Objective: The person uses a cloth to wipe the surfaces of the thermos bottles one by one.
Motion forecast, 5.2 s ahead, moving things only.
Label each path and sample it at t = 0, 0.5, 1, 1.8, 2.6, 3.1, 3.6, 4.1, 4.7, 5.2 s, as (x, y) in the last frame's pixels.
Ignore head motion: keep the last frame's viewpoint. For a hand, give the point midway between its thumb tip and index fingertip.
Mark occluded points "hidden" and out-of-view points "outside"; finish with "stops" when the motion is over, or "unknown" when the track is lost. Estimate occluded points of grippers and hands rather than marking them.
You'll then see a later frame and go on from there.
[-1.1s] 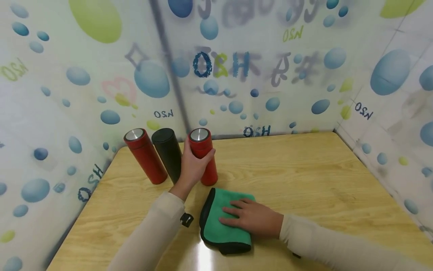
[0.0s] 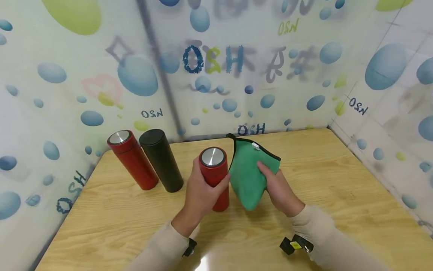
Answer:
red thermos with silver lid top: (216, 179) (225, 187) (225, 187) (224, 186) (228, 188) (232, 188) (232, 186) (230, 186) (234, 188) (234, 188)
green cloth with black trim: (251, 171) (256, 180) (250, 189) (249, 193) (251, 195) (254, 193) (256, 190) (252, 196) (254, 194) (256, 193)
left hand: (216, 165) (226, 175) (227, 176) (226, 175) (228, 180) (229, 181) (228, 176) (231, 178) stops
right hand: (253, 159) (250, 175) (241, 185) (240, 183) (242, 180) (244, 178) stops

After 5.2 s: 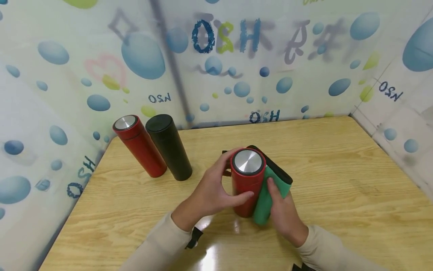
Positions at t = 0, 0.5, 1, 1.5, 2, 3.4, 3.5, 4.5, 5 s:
red thermos with silver lid top: (247, 182) (244, 187) (245, 186) (244, 186) (243, 187) (230, 187) (229, 186) (228, 184) (222, 176)
green cloth with black trim: (271, 187) (267, 196) (267, 194) (271, 174) (274, 163) (268, 181) (268, 181) (267, 179) (254, 197)
left hand: (245, 172) (248, 175) (244, 175) (249, 176) (248, 176) (237, 180) (237, 181) (235, 178) (230, 162)
right hand: (260, 173) (255, 177) (257, 176) (266, 161) (272, 158) (258, 174) (259, 176) (257, 176) (247, 182)

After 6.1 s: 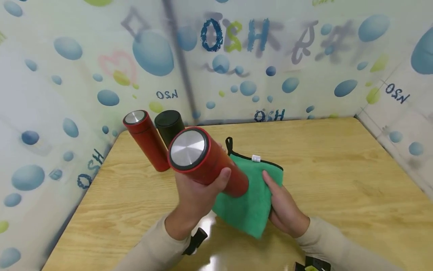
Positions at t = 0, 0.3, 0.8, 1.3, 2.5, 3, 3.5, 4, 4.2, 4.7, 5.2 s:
red thermos with silver lid top: (210, 163) (208, 158) (219, 144) (233, 146) (238, 140) stops
black thermos: (170, 128) (170, 128) (170, 128) (170, 128) (170, 128) (170, 128) (187, 144) (189, 164) (200, 172) (235, 185) (245, 186)
green cloth with black trim: (249, 196) (248, 198) (262, 212) (261, 222) (260, 219) (260, 219) (260, 219) (256, 209) (258, 205) (267, 191) (270, 198)
left hand: (213, 154) (207, 147) (218, 132) (233, 129) (197, 159) (169, 135) (172, 132) (180, 151) (192, 160) (226, 176) (237, 180)
right hand: (254, 173) (253, 175) (262, 188) (258, 198) (257, 196) (258, 195) (258, 196) (259, 187) (259, 185) (261, 184) (258, 197)

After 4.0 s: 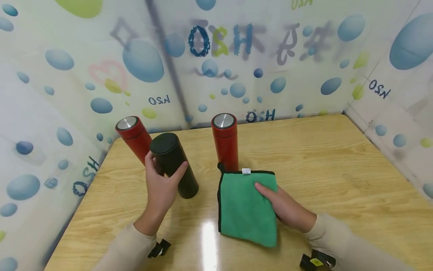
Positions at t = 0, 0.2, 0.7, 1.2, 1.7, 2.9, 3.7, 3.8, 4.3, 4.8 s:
black thermos: (174, 164) (185, 171) (217, 183) (227, 186) stops
green cloth with black trim: (247, 206) (248, 202) (254, 188) (257, 194) (257, 197) (257, 201) (256, 199) (256, 200) (261, 193) (261, 193)
left hand: (171, 154) (182, 162) (215, 175) (226, 179) (226, 181) (226, 181) (223, 183) (223, 184) (226, 181) (221, 181)
right hand: (249, 185) (249, 183) (248, 182) (246, 194) (244, 194) (246, 193) (239, 197) (240, 194) (254, 184) (252, 184)

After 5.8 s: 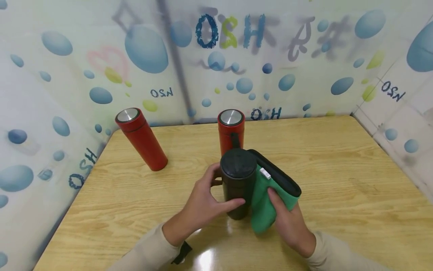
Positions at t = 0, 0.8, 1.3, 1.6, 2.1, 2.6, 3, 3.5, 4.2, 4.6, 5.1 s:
green cloth with black trim: (271, 190) (269, 193) (273, 190) (270, 193) (274, 190) (268, 195) (266, 199) (273, 191) (269, 193) (272, 192) (268, 196)
right hand: (263, 182) (259, 185) (263, 184) (260, 183) (264, 183) (258, 184) (255, 188) (265, 185) (259, 184) (262, 184) (257, 187)

